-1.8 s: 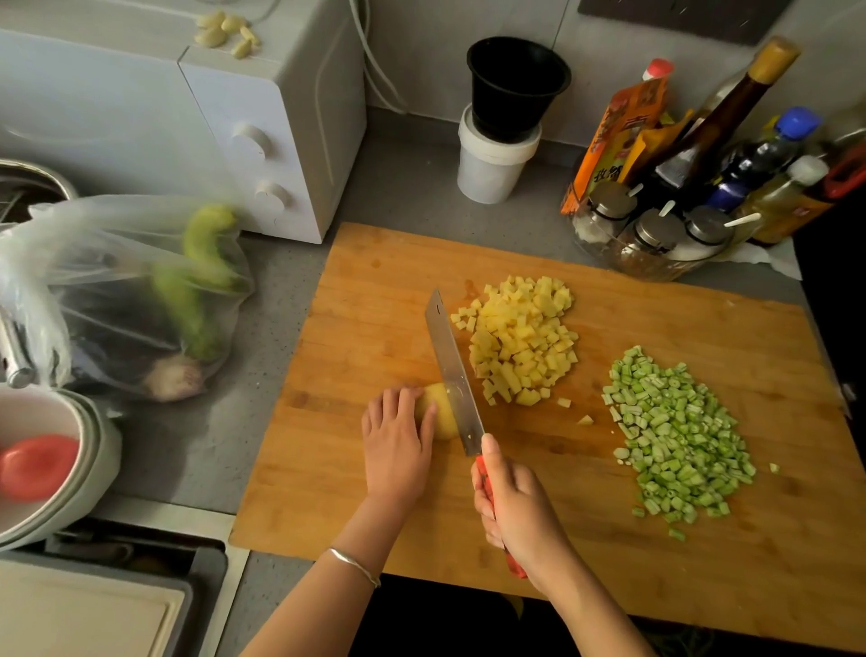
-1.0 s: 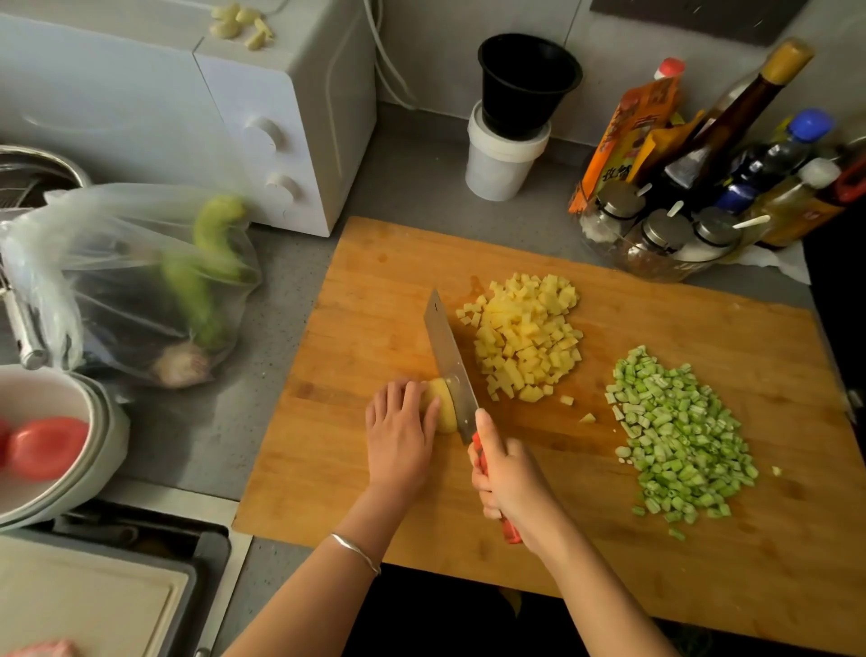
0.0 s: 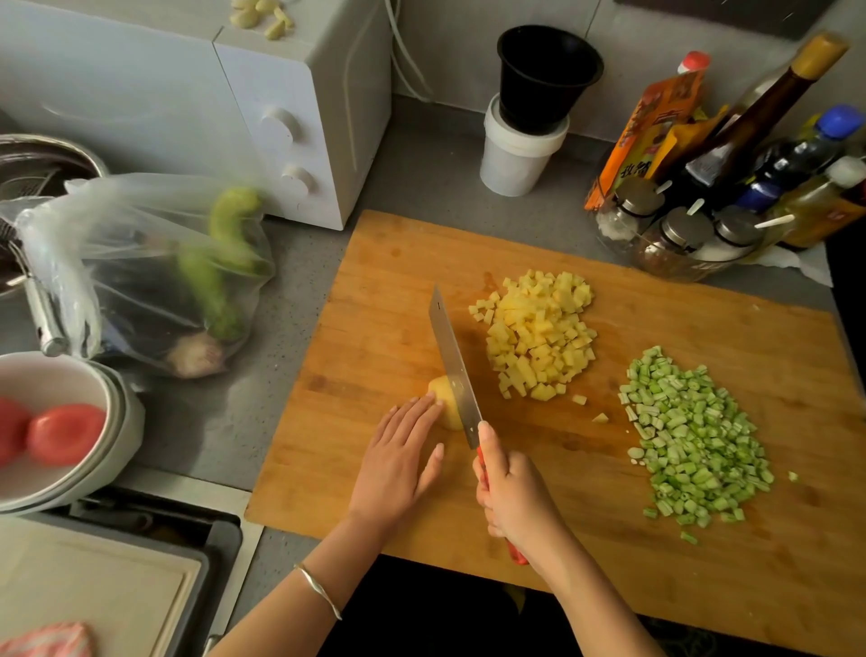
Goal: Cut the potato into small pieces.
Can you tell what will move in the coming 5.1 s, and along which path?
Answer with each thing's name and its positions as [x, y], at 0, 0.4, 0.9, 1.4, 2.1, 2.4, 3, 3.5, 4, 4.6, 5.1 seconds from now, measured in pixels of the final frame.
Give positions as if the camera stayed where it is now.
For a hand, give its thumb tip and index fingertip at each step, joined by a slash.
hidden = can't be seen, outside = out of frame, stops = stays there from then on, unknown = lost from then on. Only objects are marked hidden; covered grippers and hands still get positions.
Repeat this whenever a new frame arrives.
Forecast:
cleaver with red handle: [464, 398] [470, 400] [461, 392] [454, 392] [458, 388] [460, 375] [475, 376] [446, 395] [445, 398] [445, 394] [449, 429]
left hand: [443, 438]/[441, 403] [445, 440]/[441, 403] [433, 444]/[424, 409] [436, 445]/[432, 409] [438, 448]/[433, 407] [432, 443]/[427, 404] [450, 427]/[442, 383] [425, 437]/[429, 411] [426, 437]/[429, 418] [453, 456]/[465, 398] [447, 362]/[447, 350]
right hand: [479, 420]/[487, 480] [485, 421]/[484, 479] [479, 420]/[482, 477] [468, 414]/[473, 473] [476, 406]/[480, 464] [479, 403]/[478, 460] [496, 406]/[492, 461] [463, 420]/[471, 475] [458, 411]/[459, 472] [467, 446]/[495, 472] [467, 472]/[505, 488]

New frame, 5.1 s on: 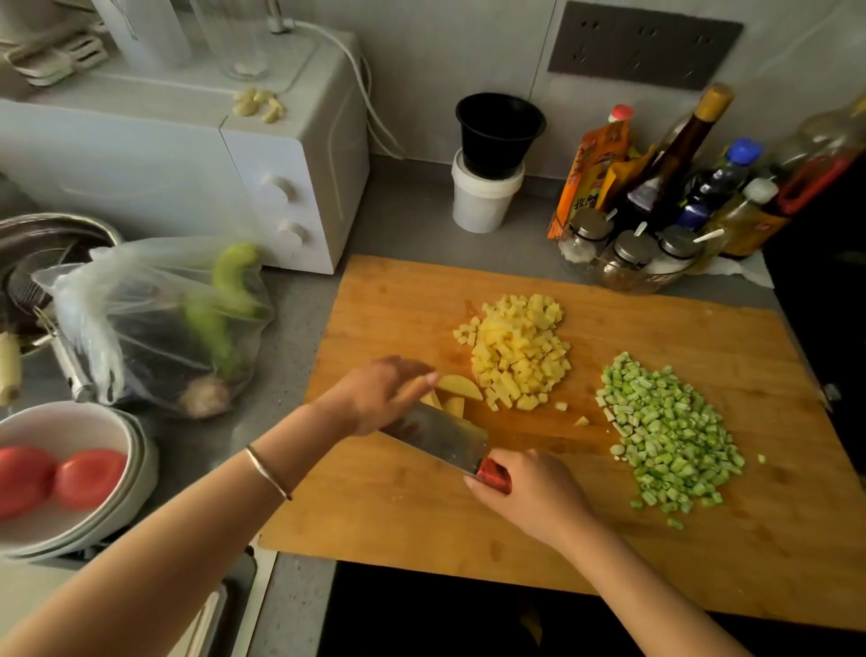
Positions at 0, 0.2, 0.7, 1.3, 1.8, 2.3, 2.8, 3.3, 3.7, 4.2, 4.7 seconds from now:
cleaver with red handle: [444, 439] [448, 417] [476, 391] [527, 373] [508, 374] [499, 373] [492, 378] [493, 367] [485, 369] [451, 376] [465, 378]
peeled potato piece: [447, 402] [447, 402] [430, 399] [451, 412] [431, 420] [436, 387] [425, 370] [409, 375] [430, 366] [420, 376] [434, 385]
left hand: [436, 376]/[436, 369] [370, 300]/[384, 297] [443, 436]/[439, 391] [468, 454]/[476, 378] [460, 436]/[450, 393] [457, 404]/[433, 374] [435, 392]/[411, 350] [474, 379]/[470, 361] [453, 375]/[436, 346] [439, 388]/[409, 349] [452, 410]/[421, 360]
right hand: [463, 476]/[499, 488] [479, 471]/[512, 491] [482, 422]/[493, 453] [535, 410]/[544, 442] [517, 413]/[526, 440] [510, 411]/[519, 437] [495, 416]/[511, 438] [495, 408]/[508, 432] [488, 410]/[506, 434] [452, 412]/[466, 434] [464, 406]/[477, 444]

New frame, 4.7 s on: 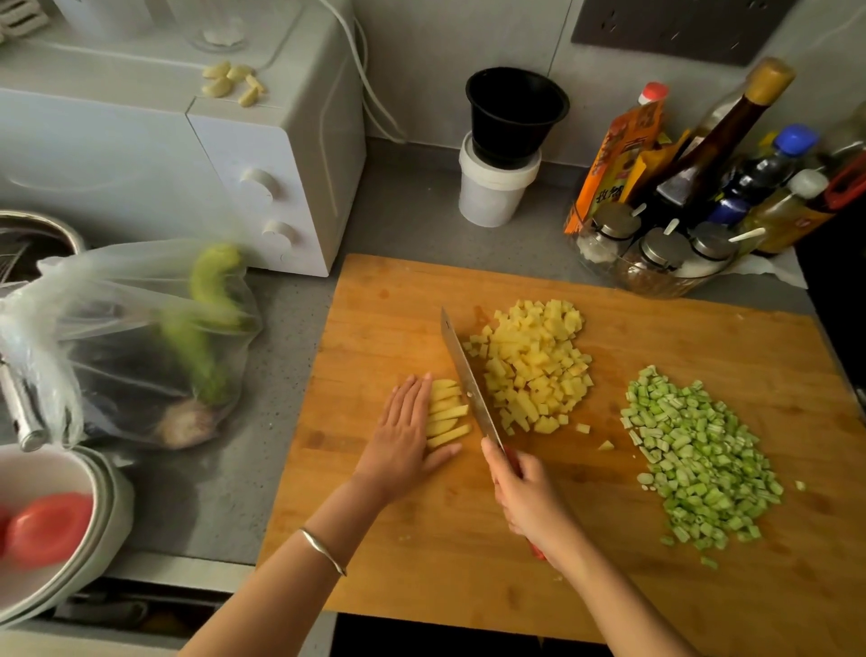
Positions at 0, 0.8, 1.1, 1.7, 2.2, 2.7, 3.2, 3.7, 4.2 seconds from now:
cleaver with red handle: [479, 406] [473, 407] [473, 407] [465, 418] [455, 415] [501, 405] [480, 403] [469, 408] [473, 416]
left hand: [463, 439]/[427, 379] [455, 440]/[422, 374] [447, 442]/[424, 388] [446, 440]/[426, 390] [444, 438]/[424, 389] [447, 440]/[424, 394] [465, 432]/[436, 376] [462, 433]/[442, 390] [459, 431]/[441, 394]
right hand: [479, 440]/[493, 483] [489, 426]/[490, 478] [497, 436]/[496, 490] [484, 443]/[489, 501] [467, 436]/[475, 499] [520, 423]/[519, 474] [502, 432]/[499, 485] [482, 423]/[492, 484] [489, 431]/[498, 489]

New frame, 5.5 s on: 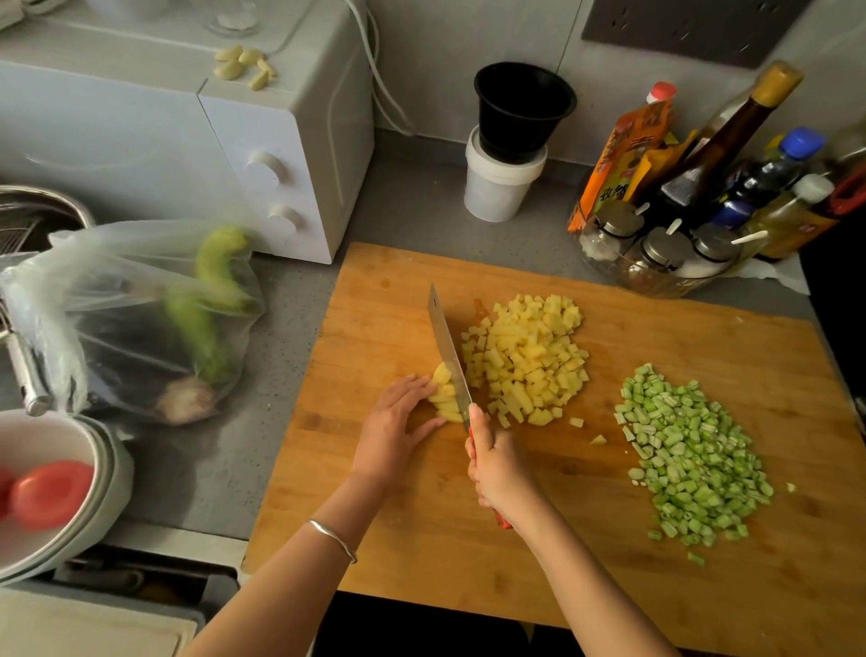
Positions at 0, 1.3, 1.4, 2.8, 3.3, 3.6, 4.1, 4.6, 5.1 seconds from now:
cleaver with red handle: [459, 386] [450, 383] [447, 384] [440, 385] [457, 380] [443, 373] [544, 363] [565, 372] [539, 375]
peeled potato piece: [445, 394] [439, 397] [438, 396] [428, 392] [428, 396] [428, 396] hidden hidden hidden
pile of diced yellow potato: [529, 358] [529, 358] [529, 358] [529, 358] [529, 358] [529, 358] [529, 358] [526, 365] [557, 350]
left hand: [444, 419]/[433, 384] [440, 420]/[427, 392] [440, 423]/[426, 393] [429, 417]/[414, 394] [434, 411]/[417, 380] [418, 420]/[407, 398] [480, 367]/[465, 324] [509, 352]/[498, 312] [558, 434]/[579, 383]
right hand: [469, 401]/[474, 459] [462, 400]/[470, 454] [459, 395]/[465, 453] [454, 402]/[461, 456] [472, 399]/[475, 452] [460, 394]/[464, 449] [579, 370]/[559, 424] [608, 385]/[589, 445] [562, 418]/[582, 405]

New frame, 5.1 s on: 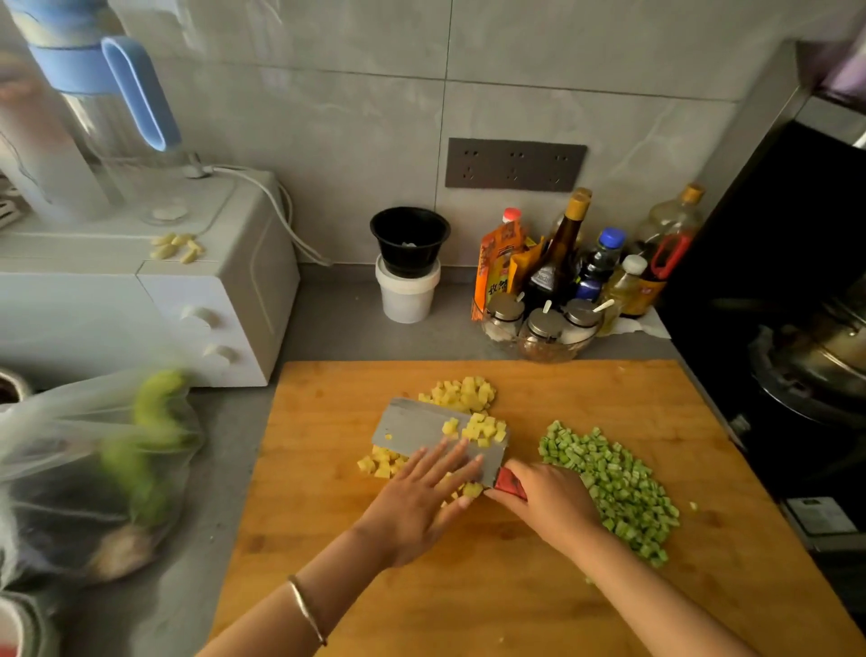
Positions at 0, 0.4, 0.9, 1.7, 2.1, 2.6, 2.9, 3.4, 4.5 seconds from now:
cleaver with red handle: [460, 450] [442, 480] [442, 480] [678, 409] [676, 400] [682, 401] [677, 408] stops
pile of diced yellow potato: [449, 427] [454, 420] [455, 421] [451, 435] [464, 437] [459, 430] [463, 433] [446, 434] [445, 447]
left hand: [470, 499]/[483, 450] [451, 459]/[455, 421] [467, 456]/[478, 430] [542, 432]/[528, 406] [569, 422]/[543, 404] [519, 420]/[491, 404] [471, 431]/[444, 408] [415, 431]/[375, 415] [404, 402]/[397, 387]
right hand: [480, 484]/[499, 469] [469, 507]/[487, 486] [468, 510]/[491, 498] [699, 445]/[713, 446] [684, 426]/[698, 436] [670, 427]/[686, 414] [517, 469]/[514, 461] [482, 432]/[491, 416] [495, 392]/[476, 388]

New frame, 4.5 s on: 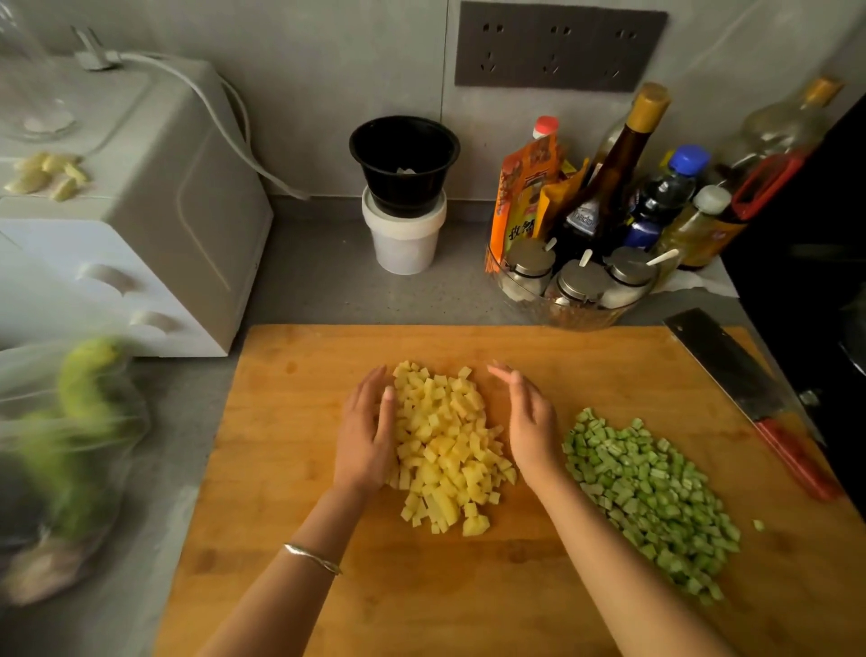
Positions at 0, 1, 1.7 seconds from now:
left hand: [392, 390]/[386, 364] outside/[604, 488] [700, 546]/[614, 446]
right hand: [512, 375]/[487, 368] [756, 472]/[695, 452] [744, 502]/[727, 468]

